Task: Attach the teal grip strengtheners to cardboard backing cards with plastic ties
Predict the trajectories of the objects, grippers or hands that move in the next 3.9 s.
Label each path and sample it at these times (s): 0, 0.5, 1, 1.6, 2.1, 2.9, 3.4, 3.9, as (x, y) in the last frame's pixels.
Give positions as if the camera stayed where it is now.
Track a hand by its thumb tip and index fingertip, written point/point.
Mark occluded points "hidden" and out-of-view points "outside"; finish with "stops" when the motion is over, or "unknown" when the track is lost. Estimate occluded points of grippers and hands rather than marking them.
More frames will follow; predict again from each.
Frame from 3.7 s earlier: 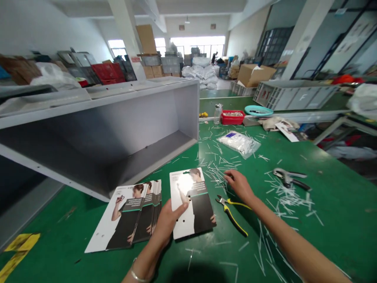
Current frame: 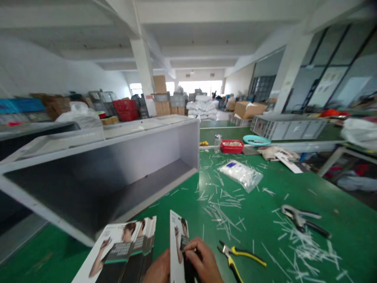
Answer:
printed cardboard backing card: (178, 248) (181, 252) (183, 257) (182, 265) (178, 274) (175, 269) (173, 272) (173, 272)
white zip tie: (182, 252) hidden hidden (184, 256) (181, 261) (180, 264) stops

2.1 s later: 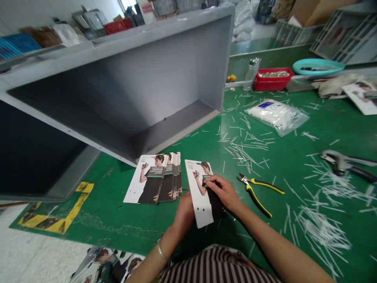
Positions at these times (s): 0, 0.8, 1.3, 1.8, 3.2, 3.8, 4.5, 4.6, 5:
printed cardboard backing card: (202, 193) (199, 190) (198, 191) (198, 191) (201, 190) (218, 192) (210, 182) (206, 182) (220, 199)
white zip tie: hidden hidden hidden hidden hidden hidden (266, 157) (265, 156) (242, 171)
left hand: (201, 200)/(204, 202) (195, 197)/(199, 199) (194, 196)/(196, 195) (192, 192)/(194, 194) (198, 189)/(197, 181) (212, 193)/(210, 184) (197, 191)/(194, 182) (193, 188)/(190, 179) (203, 177)/(205, 172)
right hand: (209, 183)/(205, 184) (208, 185)/(205, 186) (207, 186)/(205, 188) (207, 187)/(204, 188) (208, 190)/(207, 194) (251, 152)/(253, 155) (263, 149)/(263, 154) (265, 148)/(266, 152) (231, 169)/(230, 169)

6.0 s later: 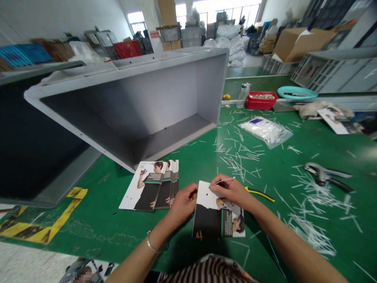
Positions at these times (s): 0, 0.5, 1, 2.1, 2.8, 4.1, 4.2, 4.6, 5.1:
printed cardboard backing card: (218, 211) (212, 211) (216, 215) (215, 214) (223, 198) (223, 198) (223, 199) (227, 196) (227, 196)
stack of printed backing cards: (151, 186) (151, 186) (151, 186) (151, 186) (151, 186) (168, 187) (167, 182) stops
white zip tie: (224, 182) (213, 184) (209, 194) (203, 192) (223, 219) stops
left hand: (200, 196)/(202, 197) (195, 197)/(200, 196) (202, 199)/(207, 200) (203, 190)/(201, 186) (176, 204)/(177, 196) (161, 195)/(163, 191) unknown
right hand: (213, 189)/(213, 188) (208, 186)/(208, 186) (207, 196)/(206, 192) (202, 197)/(203, 195) (250, 195)/(246, 182) (194, 184)/(192, 174) (220, 170)/(220, 167) (242, 168)/(244, 169) (244, 165)/(244, 163)

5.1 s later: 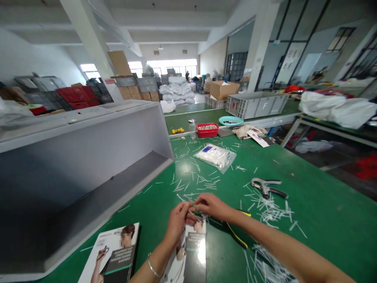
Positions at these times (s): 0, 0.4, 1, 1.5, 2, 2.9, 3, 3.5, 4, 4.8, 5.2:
clear bag of white zip ties: (216, 157) (215, 156) (202, 153) (171, 206) (171, 210) (173, 212) (171, 211) (167, 212) (165, 212) (144, 193) (144, 193)
small bunch of white zip ties: (190, 208) (181, 214) (143, 222) (111, 231) hidden hidden hidden hidden hidden hidden hidden
left hand: (191, 201)/(192, 205) (188, 217)/(190, 224) (153, 218)/(159, 219) (124, 227)/(139, 220) (171, 214)/(167, 219) (146, 213)/(150, 210) (144, 215)/(151, 210) (134, 207)/(142, 206) (136, 198)/(147, 197) (177, 248)/(185, 246) outside
right hand: (200, 202)/(199, 199) (217, 151)/(217, 152) (200, 141)/(200, 143) (188, 212)/(179, 210) (191, 223)/(180, 222) (191, 185)/(195, 188) (189, 189)/(194, 192) (191, 191)/(195, 195) (189, 205)/(189, 189) unknown

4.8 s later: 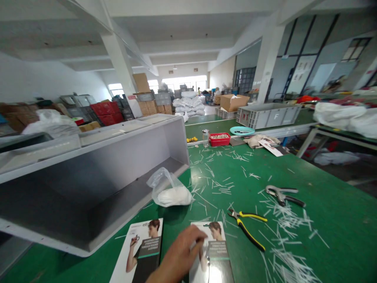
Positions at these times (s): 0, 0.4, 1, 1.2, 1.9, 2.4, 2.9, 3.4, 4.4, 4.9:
clear bag of white zip ties: (170, 190) (170, 190) (168, 200) (172, 185) (173, 176) (174, 175) (174, 178) (171, 178) stops
left hand: (200, 239)/(206, 239) (164, 282)/(162, 270) (174, 192)/(174, 194) (177, 172)/(176, 171) (173, 187)/(175, 183) (169, 185)/(171, 184) (167, 185)/(168, 188) (164, 181)/(165, 183) (183, 247)/(186, 242) (188, 230)/(193, 225)

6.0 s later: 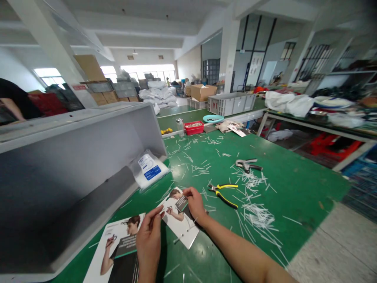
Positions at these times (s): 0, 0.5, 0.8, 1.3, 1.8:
printed cardboard backing card: (180, 215) (185, 217) (174, 225) (163, 228) (158, 227)
left hand: (159, 216)/(160, 209) (174, 220)/(169, 210) (167, 220)/(160, 213) (164, 220)/(167, 217) (167, 220)/(170, 214)
right hand: (190, 200)/(184, 195) (192, 195)/(185, 193) (186, 203)/(179, 201) (186, 204)/(182, 205) (185, 206)/(180, 208)

